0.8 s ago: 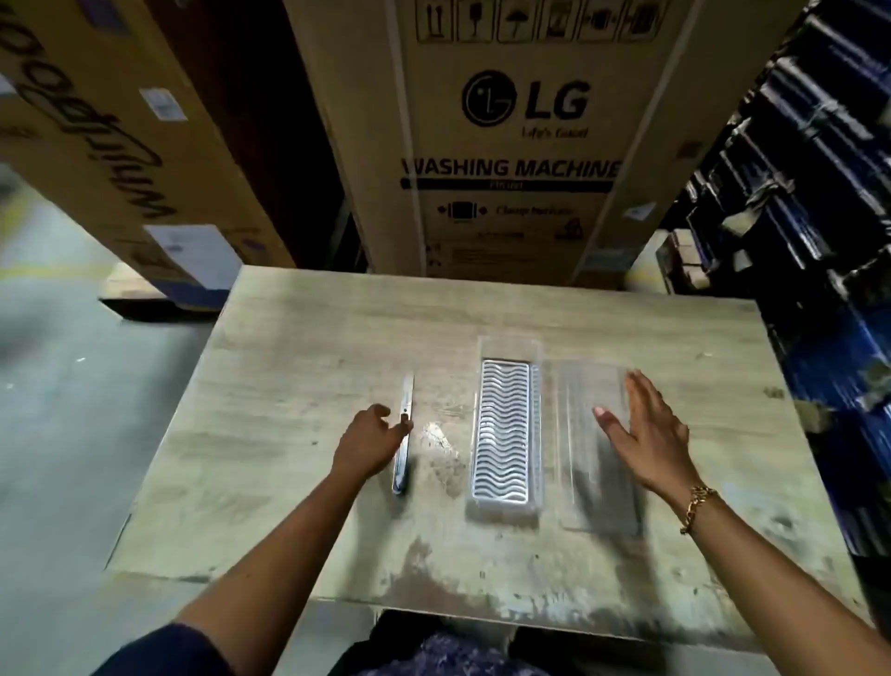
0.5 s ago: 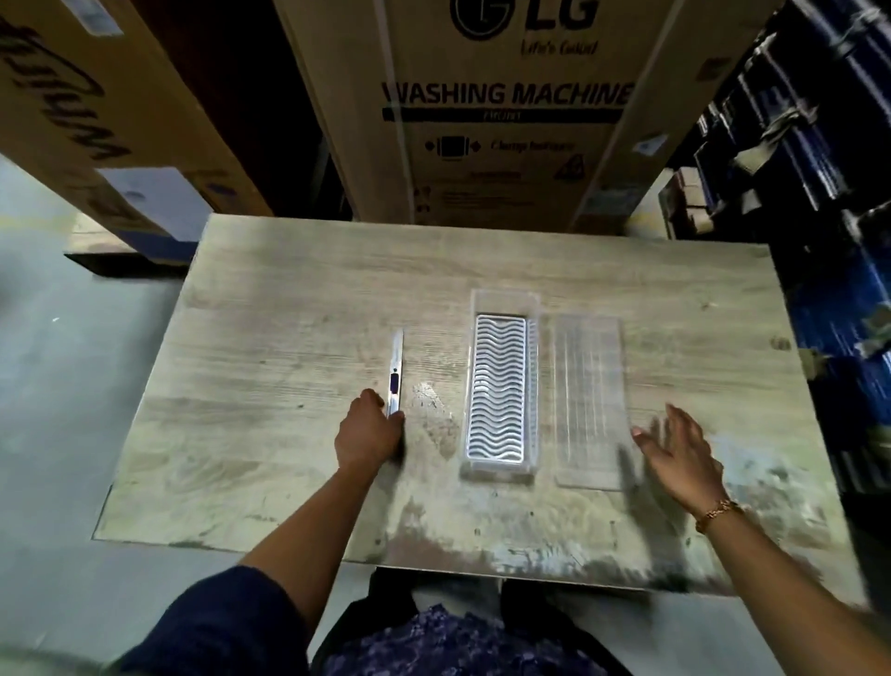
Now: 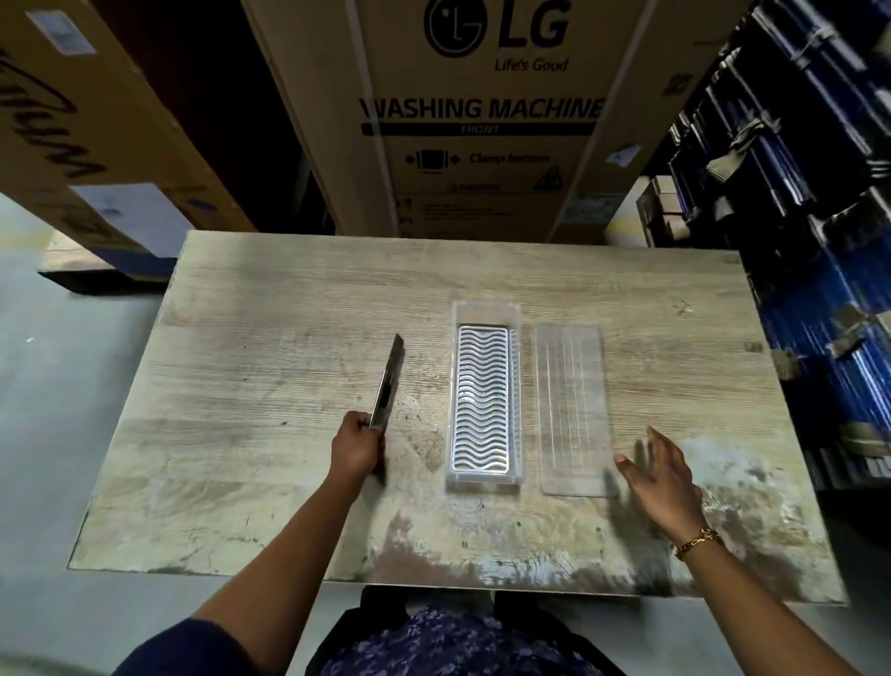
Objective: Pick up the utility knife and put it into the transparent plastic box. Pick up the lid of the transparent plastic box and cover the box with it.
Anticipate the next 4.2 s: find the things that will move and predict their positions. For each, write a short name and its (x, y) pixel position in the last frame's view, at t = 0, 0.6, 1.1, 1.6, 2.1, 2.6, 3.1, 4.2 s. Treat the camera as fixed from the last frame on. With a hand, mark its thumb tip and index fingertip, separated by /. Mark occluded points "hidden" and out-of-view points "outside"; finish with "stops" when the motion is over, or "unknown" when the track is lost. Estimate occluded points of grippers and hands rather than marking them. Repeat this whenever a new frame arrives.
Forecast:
silver utility knife: (386, 397) (373, 399) (377, 400) (386, 395) (408, 398) (482, 392) (487, 402) (483, 409)
transparent plastic lid: (572, 408) (572, 408) (572, 408) (572, 408) (572, 408) (572, 408) (572, 408) (490, 395)
left hand: (374, 431)/(375, 429) (369, 396)/(365, 444) (366, 429)/(383, 413) (370, 413)/(385, 400) (390, 409)/(415, 398) (471, 421)/(482, 389) (476, 419)/(476, 390) (460, 398)/(448, 379)
right hand: (616, 458)/(646, 429) (612, 466)/(642, 431) (616, 470)/(647, 434) (613, 475)/(643, 439) (605, 481)/(633, 446) (599, 487)/(625, 451) (587, 480)/(615, 443) (514, 397)/(524, 410)

